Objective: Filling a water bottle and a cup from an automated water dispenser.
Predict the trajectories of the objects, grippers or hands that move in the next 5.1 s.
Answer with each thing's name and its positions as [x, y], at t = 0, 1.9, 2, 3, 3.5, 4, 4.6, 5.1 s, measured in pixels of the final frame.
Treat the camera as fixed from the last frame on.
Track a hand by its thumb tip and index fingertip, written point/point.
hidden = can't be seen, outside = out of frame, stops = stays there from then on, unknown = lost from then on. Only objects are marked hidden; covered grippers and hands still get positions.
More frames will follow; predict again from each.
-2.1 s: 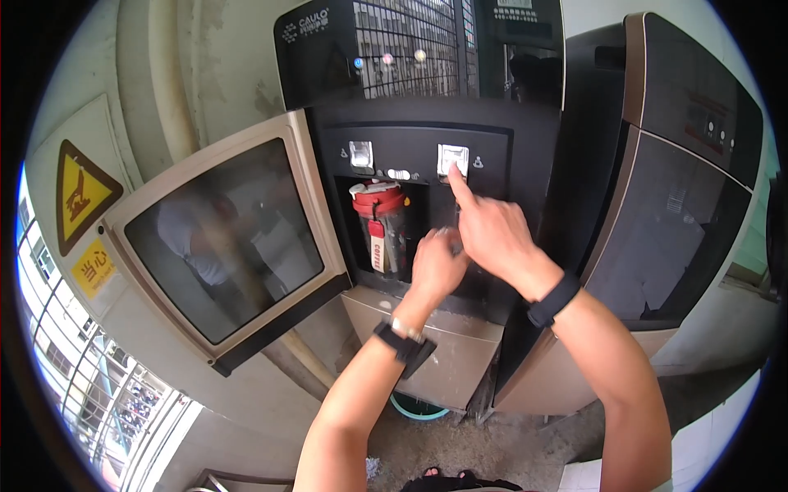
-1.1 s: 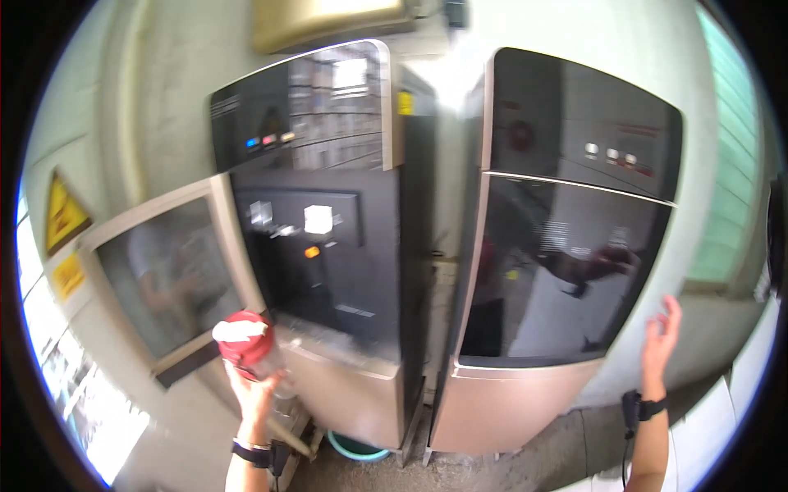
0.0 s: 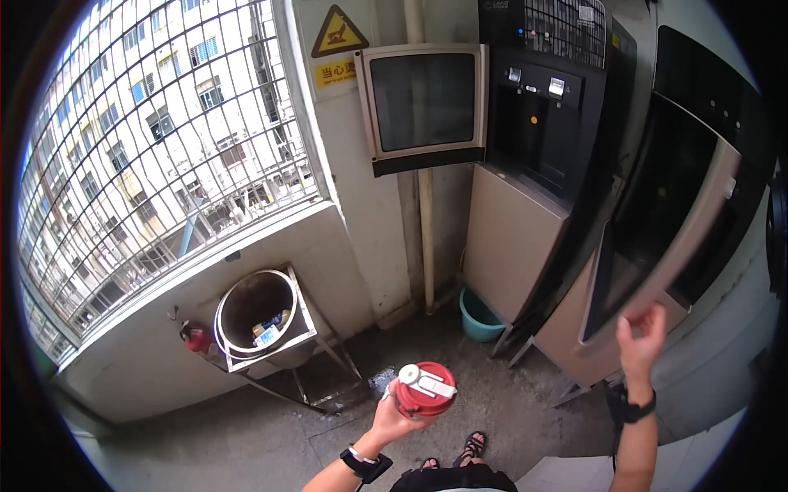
clear plastic water bottle: [416, 406] [559, 324] [581, 312] [663, 219] [656, 226] stops
red bottle lid with straw: [426, 386] [655, 376] [655, 380] [641, 431] [637, 429] [635, 417] [636, 420] [632, 414]
dispenser door with dark glass and rose-gold frame: [661, 224] [521, 153] stops
left hand: [437, 421]/[415, 379] [569, 333]/[571, 299] [593, 321]/[592, 284] [674, 224]/[683, 186] [677, 205]/[680, 187] [676, 191]/[689, 168] [668, 184]/[679, 162] [669, 185]/[680, 160]
right hand: [623, 323]/[642, 303] [624, 395]/[655, 373] [625, 398]/[656, 378] [614, 441]/[647, 432] [605, 439]/[639, 430] [603, 429]/[634, 419] [604, 433]/[635, 424] [601, 427]/[630, 418]

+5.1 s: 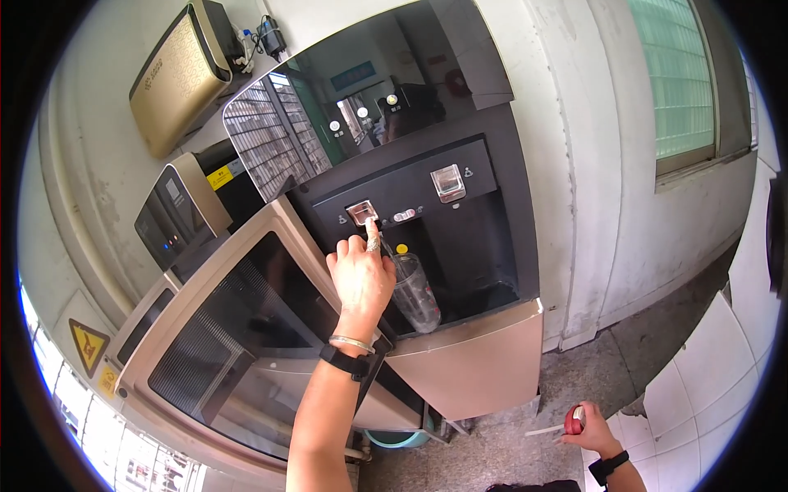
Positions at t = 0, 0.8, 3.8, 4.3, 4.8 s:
red bottle lid with straw: [575, 421] [590, 428] [577, 440] stops
right hand: [562, 443]/[583, 406] [577, 448]/[598, 413] [567, 439]/[584, 436] stops

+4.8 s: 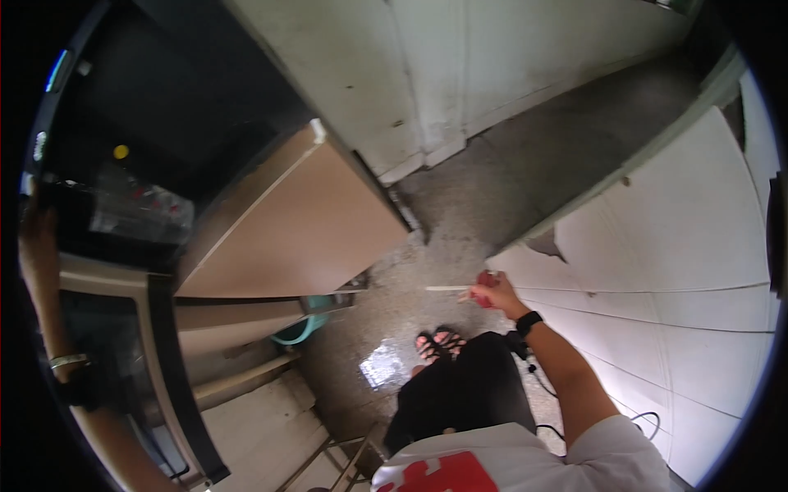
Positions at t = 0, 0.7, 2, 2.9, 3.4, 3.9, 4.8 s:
red bottle lid with straw: [485, 289] [496, 283] [462, 250] [435, 256] [447, 261] [452, 254] hidden
left hand: [49, 206]/[40, 173] [63, 198]/[53, 187] [86, 185]/[68, 156] [95, 168]/[68, 149] [101, 166]/[67, 148] [101, 178]/[67, 155] [86, 172]/[59, 154]
right hand: [473, 290]/[489, 279] [485, 281]/[496, 273] [451, 257]/[458, 253] [430, 262]/[435, 259] [436, 267]/[439, 260] [451, 264]/[454, 258] [466, 276]/[472, 269]

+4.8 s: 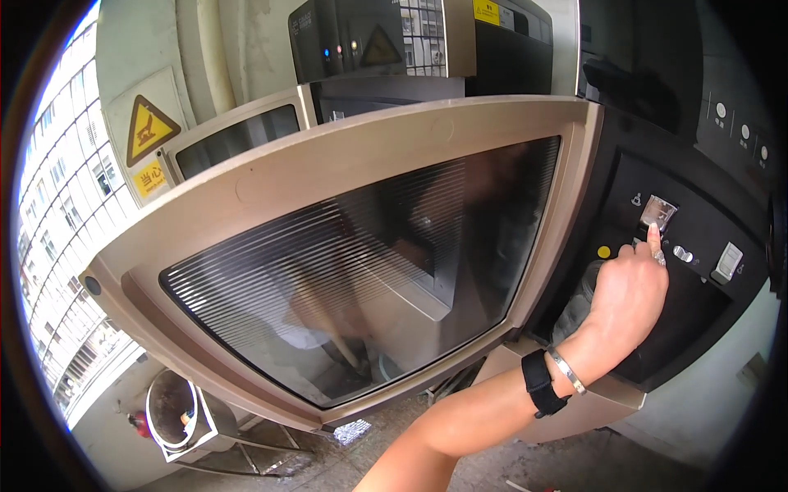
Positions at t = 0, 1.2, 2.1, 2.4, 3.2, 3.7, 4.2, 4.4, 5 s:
left hand: [639, 277]/[646, 227] [627, 255]/[620, 234] [586, 266]/[579, 249] [591, 260]/[584, 242] [621, 262]/[615, 243] [638, 257]/[634, 236] [633, 259]/[639, 216] [616, 264]/[619, 227] [610, 270]/[609, 260]
right hand: outside outside outside outside outside outside outside outside/[533, 491] outside

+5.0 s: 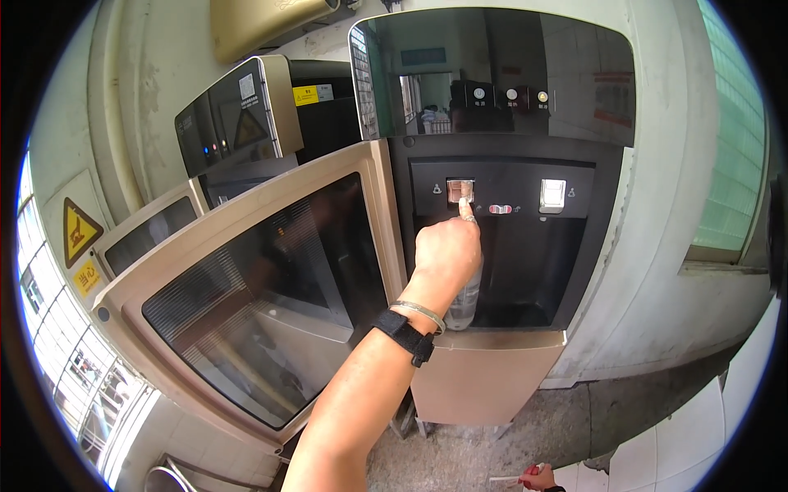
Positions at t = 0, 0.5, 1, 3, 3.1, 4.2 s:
clear plastic water bottle: [464, 300] [464, 300] [464, 300] [464, 300] [464, 300] [453, 314]
left hand: [462, 246]/[460, 239] [461, 241]/[461, 206] [464, 243]/[461, 232] [471, 282]/[474, 266] [465, 300]/[464, 281] [486, 328]/[439, 298]
right hand: [521, 477]/[529, 473] [524, 475]/[529, 477] [525, 479]/[531, 481] [520, 477]/[524, 478] [521, 478]/[525, 478] [532, 491]/outside

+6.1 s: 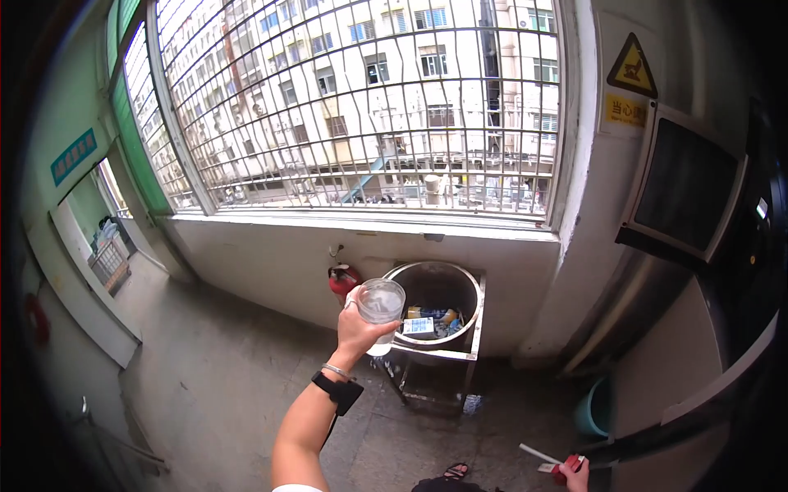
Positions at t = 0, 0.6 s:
clear plastic water bottle: [380, 312] [325, 406]
red bottle lid with straw: [570, 469] [497, 393]
left hand: [397, 323]/[366, 289] [351, 421]/[306, 381]
right hand: [559, 468]/[571, 463] [497, 405]/[501, 356]

